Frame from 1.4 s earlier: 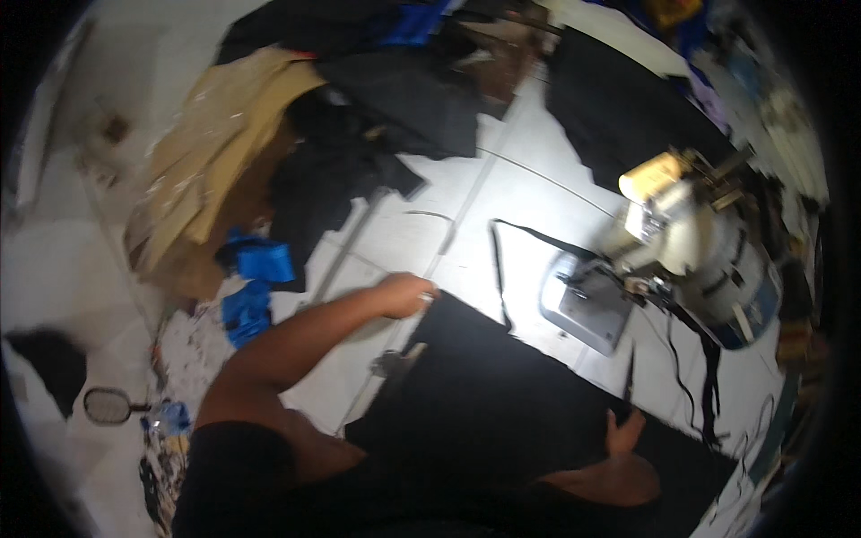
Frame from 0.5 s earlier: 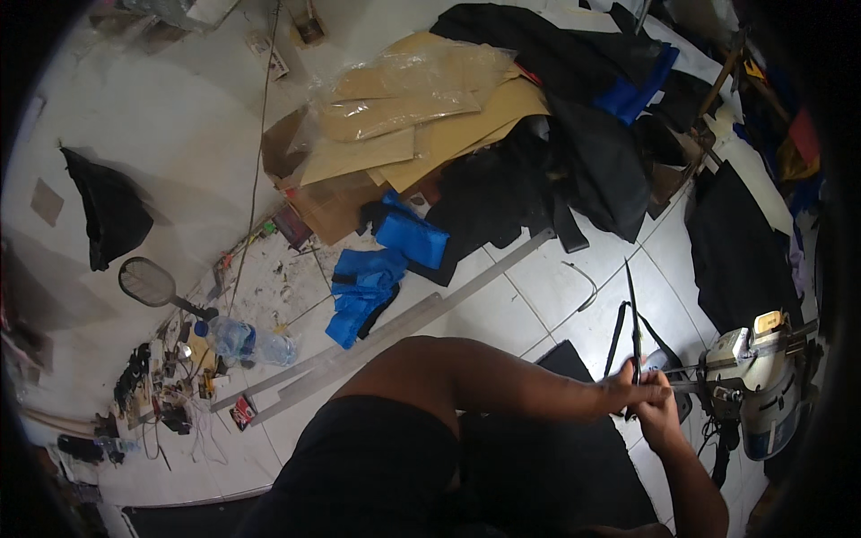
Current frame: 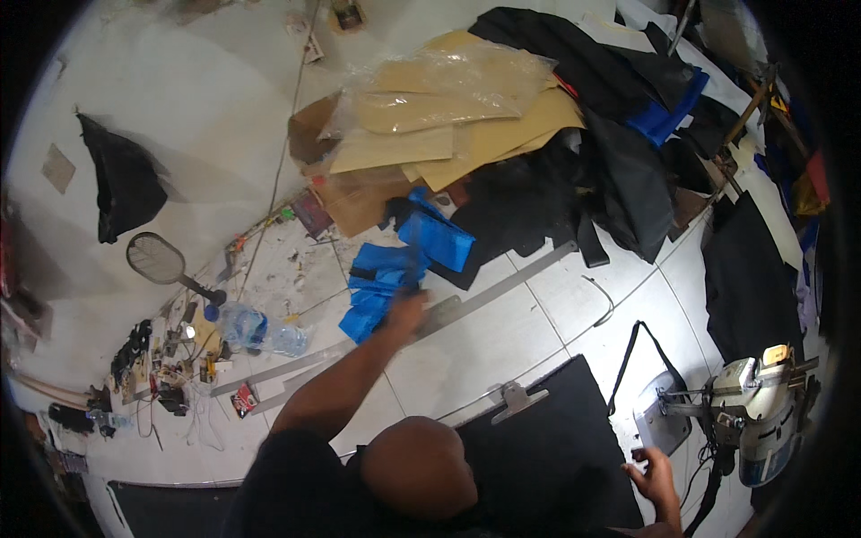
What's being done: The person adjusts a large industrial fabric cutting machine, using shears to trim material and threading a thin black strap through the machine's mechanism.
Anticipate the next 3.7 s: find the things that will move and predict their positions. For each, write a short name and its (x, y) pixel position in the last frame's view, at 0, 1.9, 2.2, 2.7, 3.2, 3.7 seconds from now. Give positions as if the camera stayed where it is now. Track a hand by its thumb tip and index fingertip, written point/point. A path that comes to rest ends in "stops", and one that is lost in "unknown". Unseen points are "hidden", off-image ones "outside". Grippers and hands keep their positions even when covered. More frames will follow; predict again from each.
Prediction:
large fabric shears: (414, 262) hidden hidden hidden hidden (569, 389)
left hand: (429, 297)/(425, 295) (667, 344)/(664, 324) (691, 343)/(682, 331) (744, 379)/(744, 367) (747, 372)/(749, 351) (749, 373)/(764, 340)
right hand: (627, 470)/(638, 456) (709, 442)/(714, 431) (704, 441)/(713, 422) (704, 447)/(716, 430) (704, 452)/(714, 427) (710, 447)/(717, 432)

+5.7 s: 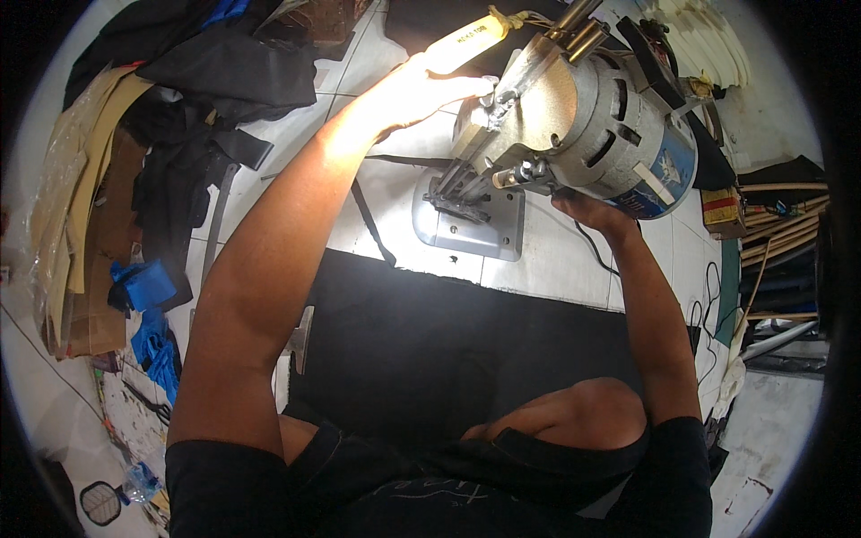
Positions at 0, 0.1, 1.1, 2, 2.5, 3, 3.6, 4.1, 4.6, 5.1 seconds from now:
industrial fabric cutting machine: (561, 137) (563, 137) (557, 136) (561, 136) (563, 133) (562, 134) (549, 137) (497, 106) (503, 123) (542, 134)
left hand: (490, 97)/(484, 70) (494, 95)/(489, 68) (486, 94)/(482, 61) (498, 81)/(493, 45) (499, 93)/(498, 68) (500, 90)/(497, 76) (452, 80)/(442, 67) (372, 66)/(371, 55) (394, 63)/(387, 62) (456, 77)/(446, 68)
right hand: (572, 179)/(567, 170) (562, 189)/(561, 175) (552, 191)/(551, 175) (556, 194)/(554, 177) (559, 189)/(557, 176) (561, 186)/(558, 172) (544, 197)/(542, 176) (531, 183)/(538, 159) (539, 178)/(538, 156) (544, 192)/(542, 174)

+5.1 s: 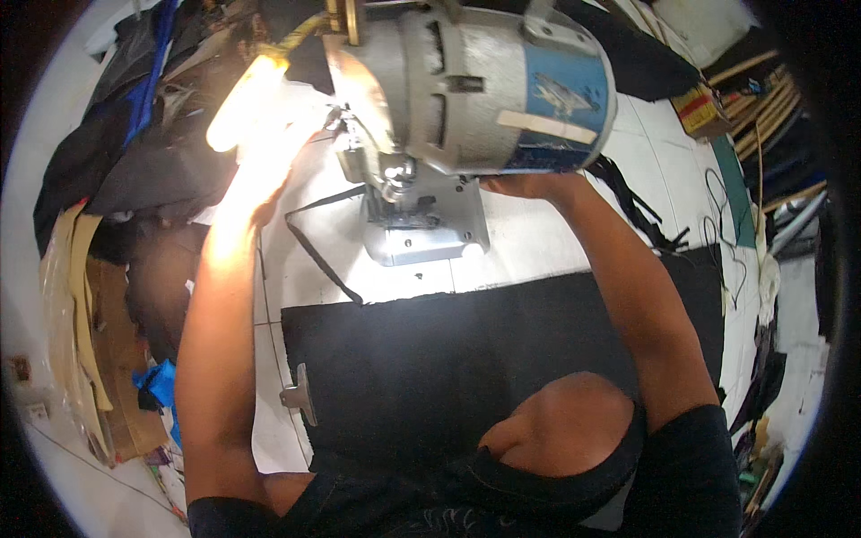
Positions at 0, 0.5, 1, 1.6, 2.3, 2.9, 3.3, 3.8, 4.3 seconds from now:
industrial fabric cutting machine: (455, 118) (470, 112) (475, 111) (499, 119) (572, 137) (585, 148) (629, 190) (666, 214) (646, 200)
left hand: (321, 113)/(324, 101) (344, 117)/(321, 98) (342, 117)/(332, 103) (407, 299)/(396, 281) (445, 316)/(438, 296) (447, 316)/(441, 305) (440, 309)/(435, 297) (439, 304)/(434, 297) (443, 301)/(441, 294)
right hand: (490, 175)/(483, 156) (495, 178)/(488, 154) (502, 175)/(500, 157) (518, 174)/(517, 157) (559, 216)/(568, 209) (575, 235)/(579, 230) (617, 253)/(621, 245) (633, 254)/(630, 242) (642, 251)/(627, 239)

